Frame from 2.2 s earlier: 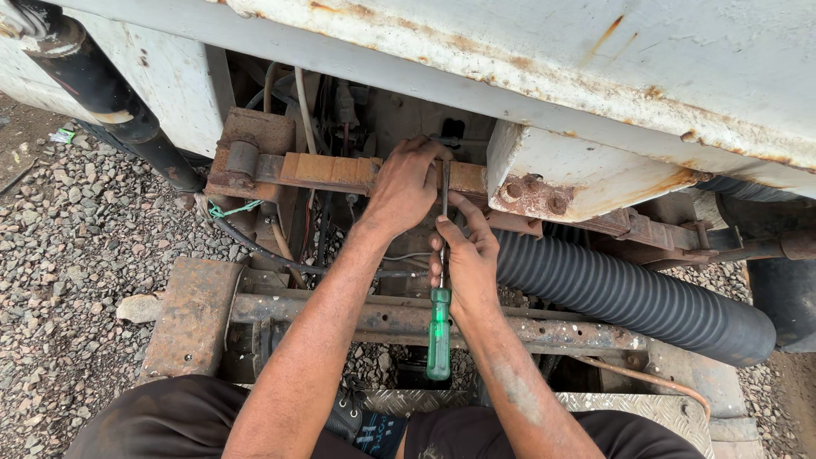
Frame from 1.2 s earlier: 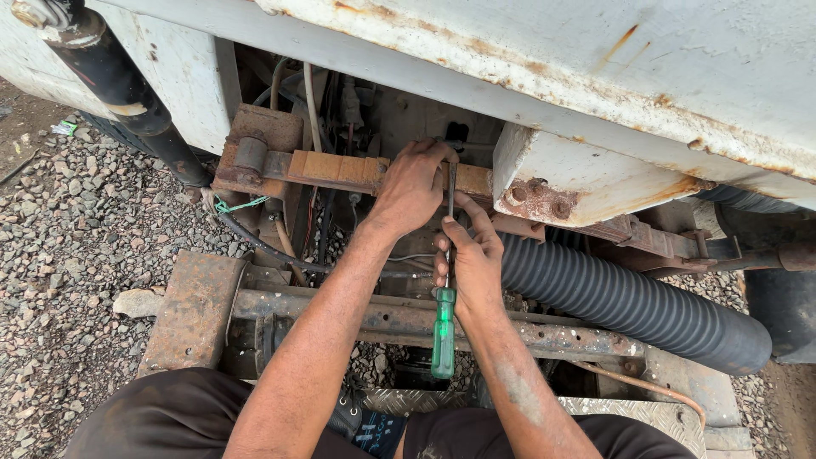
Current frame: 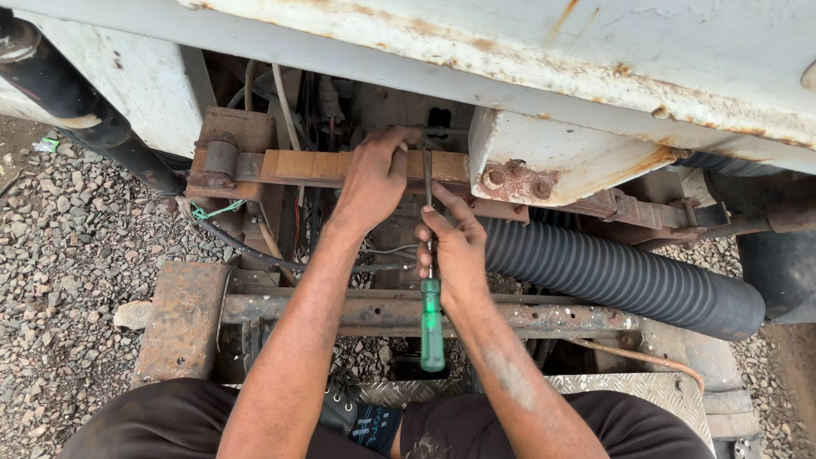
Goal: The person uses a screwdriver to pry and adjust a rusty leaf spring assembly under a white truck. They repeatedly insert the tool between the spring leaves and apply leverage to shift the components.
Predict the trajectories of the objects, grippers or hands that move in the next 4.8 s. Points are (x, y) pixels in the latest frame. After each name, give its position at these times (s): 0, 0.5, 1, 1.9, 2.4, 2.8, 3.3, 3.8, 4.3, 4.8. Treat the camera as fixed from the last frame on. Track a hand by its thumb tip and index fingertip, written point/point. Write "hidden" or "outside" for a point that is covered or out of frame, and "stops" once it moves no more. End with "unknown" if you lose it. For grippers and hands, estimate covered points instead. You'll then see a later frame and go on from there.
green-handled screwdriver: (430, 264) (429, 263) (428, 262) (430, 261) (424, 251) (423, 248) (401, 264) (397, 257) (390, 252) (381, 251)
left hand: (399, 145)/(415, 132) (408, 163)/(424, 146) (410, 164)/(420, 145) (413, 162)/(423, 145) (365, 163)/(369, 138) (374, 285)/(368, 267) (408, 305)/(408, 300) (396, 295)/(384, 260) (384, 299)/(376, 254) (386, 305)/(367, 258)
right hand: (423, 214)/(429, 185) (424, 212)/(428, 183) (423, 211)/(430, 183) (426, 211)/(433, 182) (423, 201)/(425, 187) (418, 200)/(418, 184) (400, 222)/(397, 200) (399, 225)/(388, 214) (396, 224)/(387, 228) (388, 233)/(384, 210)

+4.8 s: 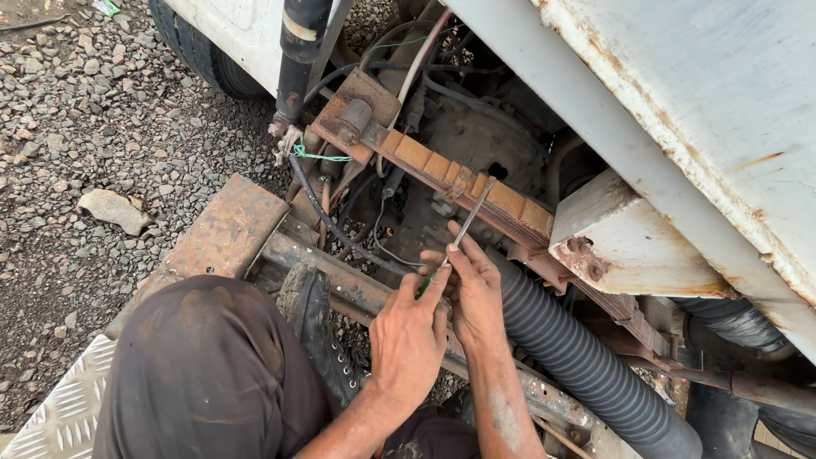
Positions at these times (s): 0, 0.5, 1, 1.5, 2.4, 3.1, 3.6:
green-handled screwdriver: (445, 260) (458, 261) (455, 267) (464, 264) (453, 263) (440, 260) (433, 257)
left hand: (438, 309)/(442, 260) (453, 306)/(448, 260) (451, 305)/(446, 267) (465, 297)/(459, 255) (447, 305)/(442, 267) (437, 298)/(430, 260) (431, 295)/(430, 248)
right hand: (455, 247)/(452, 226) (462, 247)/(455, 244) (459, 250)/(447, 240) (466, 250)/(474, 225) (452, 249)/(464, 221) (439, 252)/(452, 222) (444, 254)/(448, 225)

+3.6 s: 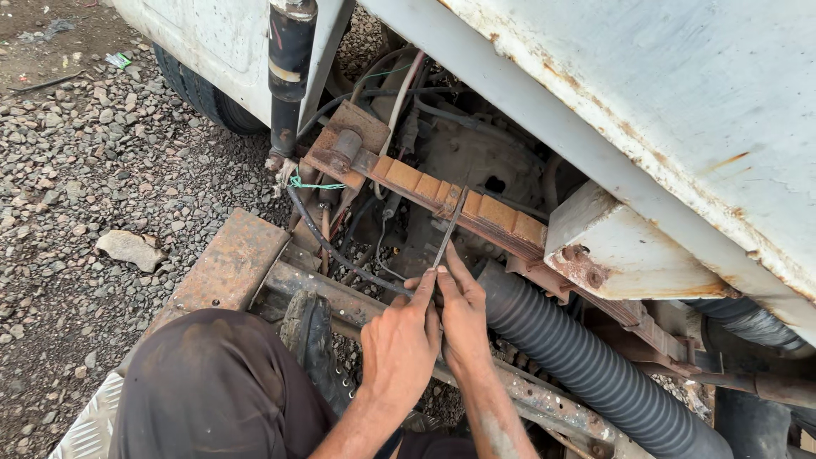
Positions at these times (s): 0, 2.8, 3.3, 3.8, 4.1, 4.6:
green-handled screwdriver: (431, 275) hidden hidden hidden (456, 315) (421, 325)
left hand: (430, 313)/(426, 267) outside unknown

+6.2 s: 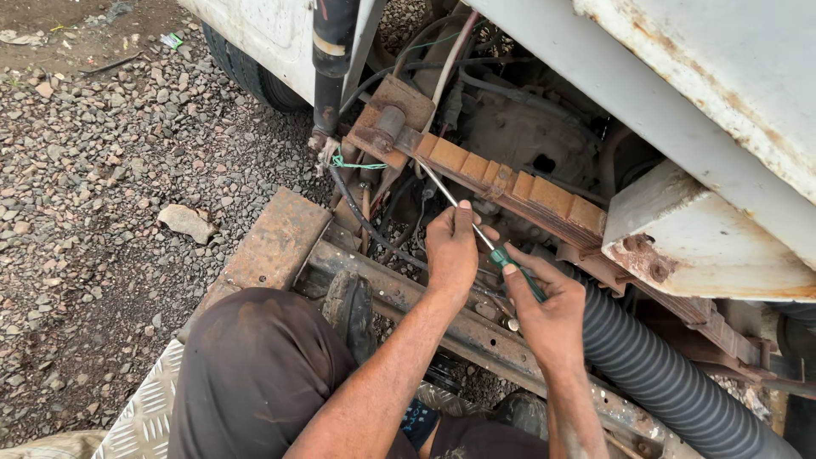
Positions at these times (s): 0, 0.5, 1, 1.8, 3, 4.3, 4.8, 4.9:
green-handled screwdriver: (486, 240) (474, 232) (461, 226) (448, 217) (445, 212) (437, 220) stops
left hand: (465, 202)/(481, 224) (454, 199)/(471, 219) (446, 194)/(463, 219) (440, 194)/(458, 224) (438, 187)/(458, 215) (432, 196)/(448, 225) stops
right hand: (509, 271)/(508, 248) (495, 273)/(498, 243) (472, 271)/(480, 237) (457, 265)/(463, 227) (461, 264)/(458, 223) (447, 271)/(452, 228) stops

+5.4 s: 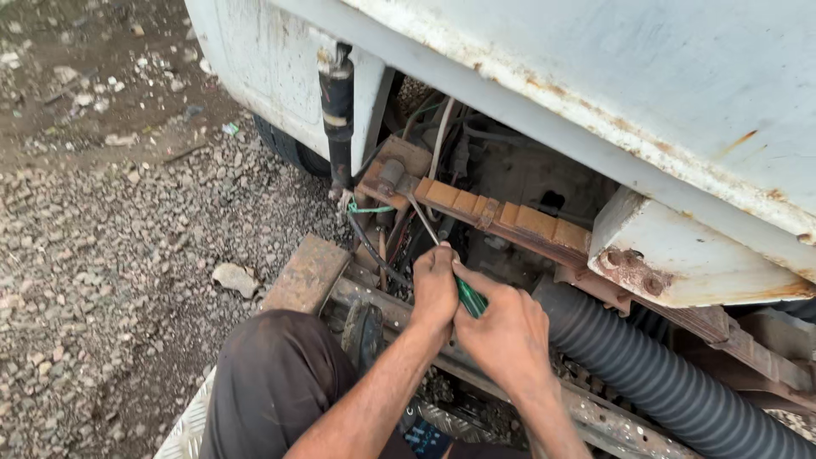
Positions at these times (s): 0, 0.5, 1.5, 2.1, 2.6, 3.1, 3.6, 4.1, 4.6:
green-handled screwdriver: (446, 260) (445, 258) (475, 254) (494, 264) (471, 256) (501, 268) (499, 269) (502, 265) (507, 259)
left hand: (441, 242)/(455, 261) (442, 241)/(456, 261) (471, 261)/(480, 273) (470, 238)/(463, 226) (476, 244)/(448, 221) (486, 255)/(445, 228) (484, 253)/(449, 222) (479, 237)/(483, 235) (480, 235)/(485, 242)
right hand: (458, 306)/(453, 264) (454, 301)/(455, 250) (484, 299)/(483, 260) (514, 295)/(513, 270) (493, 289)/(488, 263) (526, 295)/(510, 274) (522, 285)/(506, 265) (525, 282)/(517, 263) (530, 284)/(533, 263)

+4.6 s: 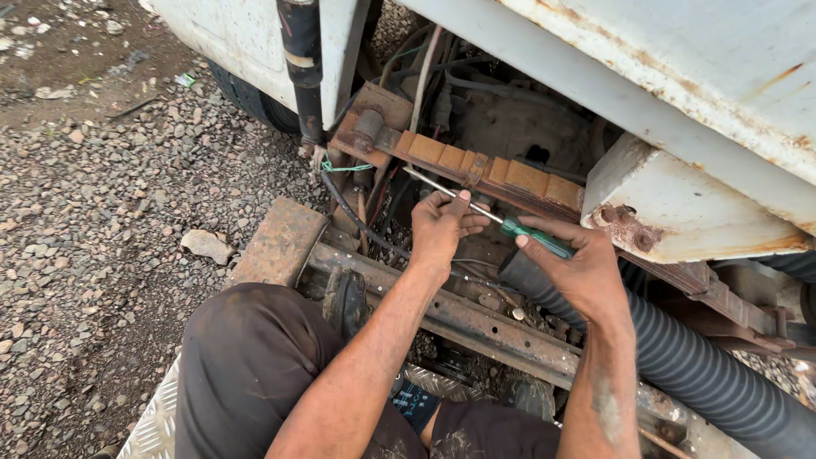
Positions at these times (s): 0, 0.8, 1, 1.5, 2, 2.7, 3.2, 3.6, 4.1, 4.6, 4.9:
green-handled screwdriver: (493, 218) (489, 214) (496, 216) (498, 217) (469, 215) (466, 213) (487, 214) (470, 216) (436, 215) (426, 220) (424, 219)
left hand: (464, 192)/(469, 200) (458, 191)/(467, 202) (463, 197)/(471, 205) (465, 196)/(475, 204) (455, 201)/(464, 204) (454, 199)/(463, 205) (469, 197)/(480, 210) (454, 196)/(465, 211) (428, 189)/(438, 195) (425, 188)/(436, 201) (422, 191)/(432, 204)
right hand: (518, 244)/(521, 221) (515, 237)/(517, 223) (518, 235)/(517, 222) (521, 239)/(522, 227) (496, 237)/(497, 224) (492, 238)/(495, 223) (515, 234)/(516, 222) (495, 242)/(496, 228) (452, 248)/(451, 218) (437, 249)/(441, 222) (432, 253)/(437, 225)

